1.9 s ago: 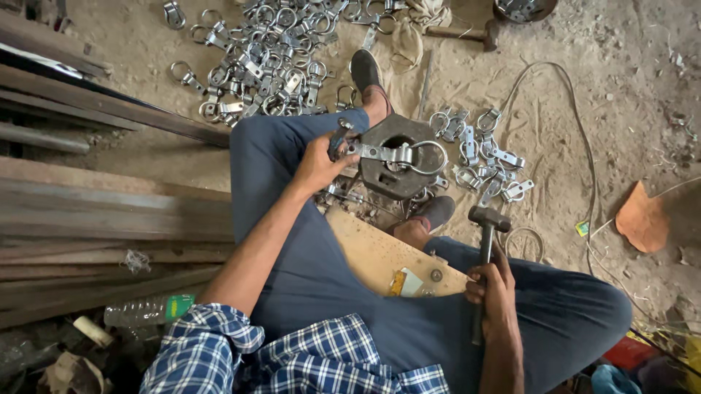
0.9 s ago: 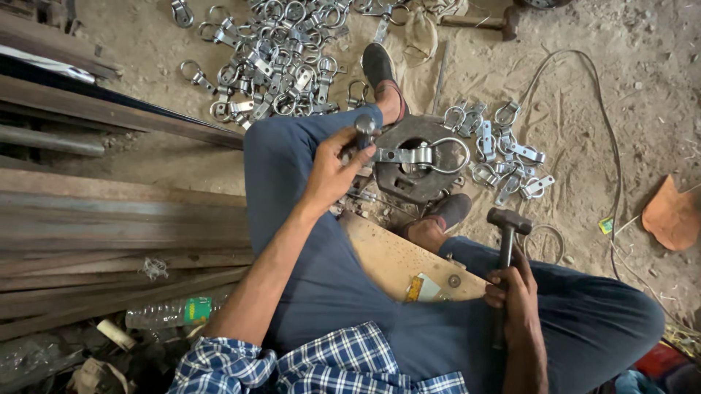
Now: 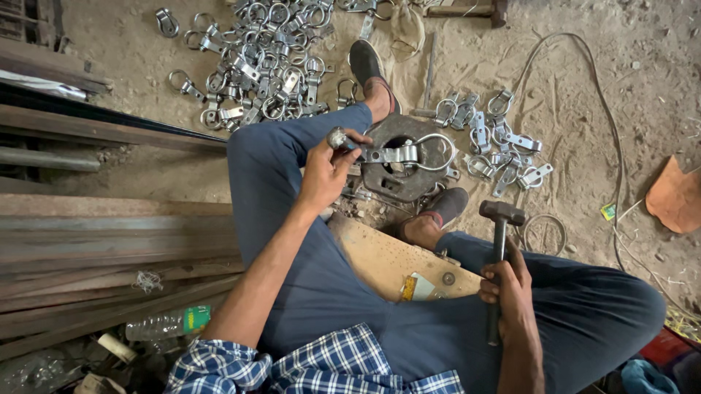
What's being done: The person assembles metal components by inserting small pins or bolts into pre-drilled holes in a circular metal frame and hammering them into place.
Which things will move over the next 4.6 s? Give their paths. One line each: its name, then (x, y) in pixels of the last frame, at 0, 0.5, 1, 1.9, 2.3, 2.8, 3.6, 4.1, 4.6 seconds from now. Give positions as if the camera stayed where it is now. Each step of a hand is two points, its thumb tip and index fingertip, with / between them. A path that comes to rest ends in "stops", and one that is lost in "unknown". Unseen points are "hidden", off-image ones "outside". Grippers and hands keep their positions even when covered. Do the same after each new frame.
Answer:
steel-handled hammer: (498, 244) (500, 245) (455, 212) (467, 244) (498, 194) (473, 165) (472, 155) (472, 159) (464, 172)
steel punch: (344, 143) (363, 137) (368, 144) (357, 143) (315, 136) (337, 142) (341, 152) stops
left hand: (359, 149)/(362, 142) (373, 148)/(374, 139) (373, 154)/(374, 141) (368, 152)/(370, 142) (342, 140)/(332, 140) (362, 158)/(348, 149) (373, 171)/(349, 163) (373, 170)/(355, 161) (366, 165)/(365, 155)
right hand: (494, 269)/(507, 236) (502, 263)/(508, 239) (461, 240)/(458, 232) (462, 266)/(455, 274) (458, 219)/(480, 213) (435, 186)/(458, 172) (439, 173)/(452, 167) (438, 177)/(457, 174) (435, 183)/(446, 185)

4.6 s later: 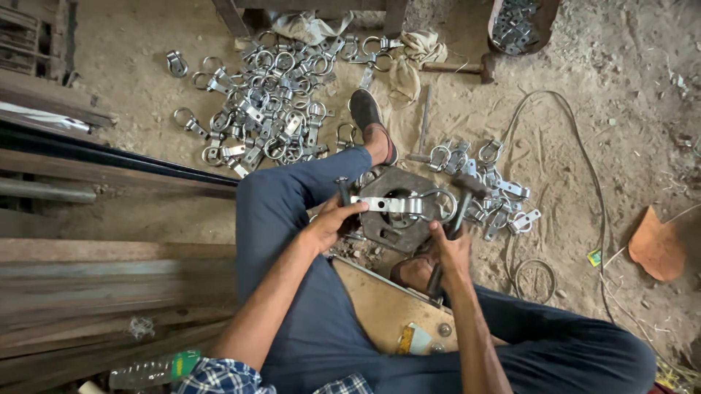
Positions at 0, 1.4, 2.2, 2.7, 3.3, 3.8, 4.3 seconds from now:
steel-handled hammer: (459, 214) (467, 220) (475, 204) (474, 215) (465, 215) stops
steel punch: (345, 194) (332, 201) (349, 203) (346, 197) (337, 192) (341, 196) (318, 181)
left hand: (364, 206)/(363, 196) (363, 213)/(360, 203) (375, 216)/(364, 207) (371, 206)/(358, 206) (370, 216)/(350, 200) (370, 216)/(352, 201) (326, 184)/(329, 178)
right hand: (431, 225)/(442, 226) (435, 224)/(447, 232) (448, 214)/(453, 219) (445, 222)/(452, 224) (437, 225)/(445, 228) stops

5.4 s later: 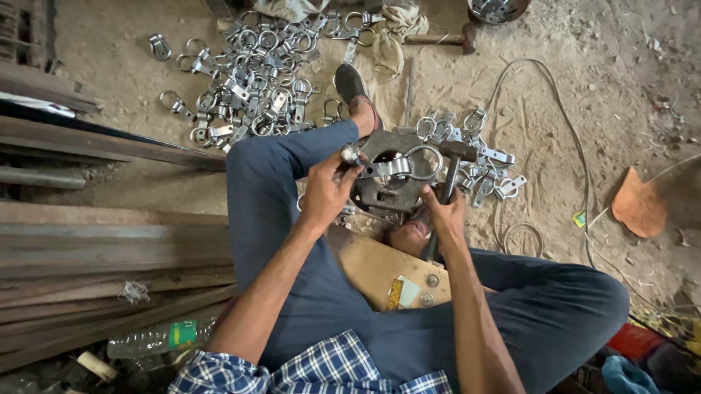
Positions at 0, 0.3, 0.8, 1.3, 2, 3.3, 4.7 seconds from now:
steel-handled hammer: (450, 181) (491, 194) (579, 184) (437, 248) (430, 234) (504, 153) (440, 220)
steel punch: (349, 160) (355, 162) (360, 170) (362, 168) (361, 167) (367, 166) (335, 160)
right hand: (428, 185)/(441, 190) (480, 217)/(471, 216) (498, 227)/(478, 212) (445, 268)/(430, 285) (435, 257)/(430, 261) (493, 200)/(481, 204) (437, 242)/(444, 243)

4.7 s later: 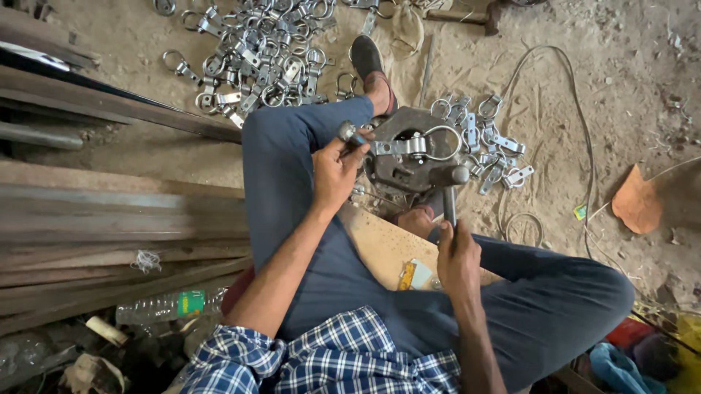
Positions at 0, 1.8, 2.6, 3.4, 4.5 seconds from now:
steel-handled hammer: (449, 205) (431, 180) (442, 207) (440, 209) (655, 214)
steel punch: (353, 136) (380, 153) (352, 141) (374, 149) (387, 149)
left hand: (367, 146)/(367, 135) (387, 159)/(389, 150) (366, 145)/(367, 136) (378, 154)/(378, 141) (384, 159)/(384, 147)
right hand: (444, 226)/(450, 227) (442, 222)/(446, 207) (441, 231)/(445, 235) (442, 230)/(443, 235) (488, 173)/(495, 160)

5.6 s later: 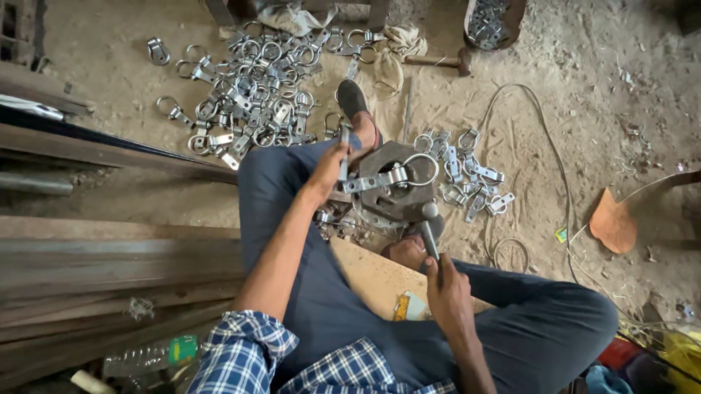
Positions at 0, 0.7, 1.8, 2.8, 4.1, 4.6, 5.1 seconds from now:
steel-handled hammer: (429, 240) (435, 239) (438, 231) (431, 210) (455, 207) (451, 206) (627, 219)
steel punch: (344, 150) (320, 165) (337, 170) (322, 154) (356, 163) (367, 169) (369, 174)
left hand: (345, 142)/(354, 152) (336, 179)/(336, 175) (358, 185)/(341, 187) (328, 163)/(335, 158) (370, 171)/(369, 165) (376, 175)/(371, 168) (375, 184)/(373, 177)
right hand: (430, 262)/(436, 261) (437, 261)/(442, 258) (440, 255)/(444, 258) (431, 236)/(443, 225) (455, 223)/(466, 230) (454, 226)/(459, 228) (510, 221)/(503, 221)

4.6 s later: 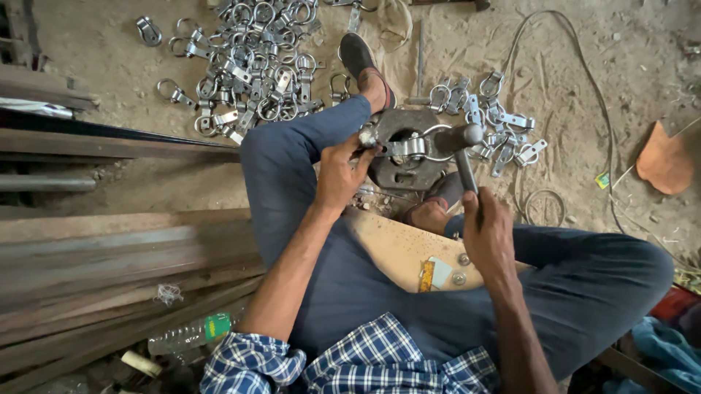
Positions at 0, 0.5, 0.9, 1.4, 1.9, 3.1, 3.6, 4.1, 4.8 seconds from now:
steel-handled hammer: (466, 173) (683, 182) (437, 209) (438, 209) (439, 207) (441, 204) (441, 204) (441, 204) (437, 196)
steel punch: (368, 141) (371, 147) (367, 146) (367, 145) (375, 147) (343, 138) (347, 151) (352, 147) (372, 151)
left hand: (378, 148)/(373, 139) (378, 158)/(375, 149) (377, 153)/(370, 146) (377, 153)/(370, 145) (379, 155)/(373, 145) (363, 153)/(357, 147) (364, 154)/(360, 144) (370, 153)/(366, 146) (378, 162)/(375, 150)
right hand: (470, 195)/(475, 196) (530, 193)/(522, 192) (446, 242)/(455, 228) (441, 235)/(454, 221) (442, 232)/(455, 219) (444, 231)/(457, 216) (445, 233)/(458, 217) (443, 234)/(458, 217) (445, 218)/(442, 224)

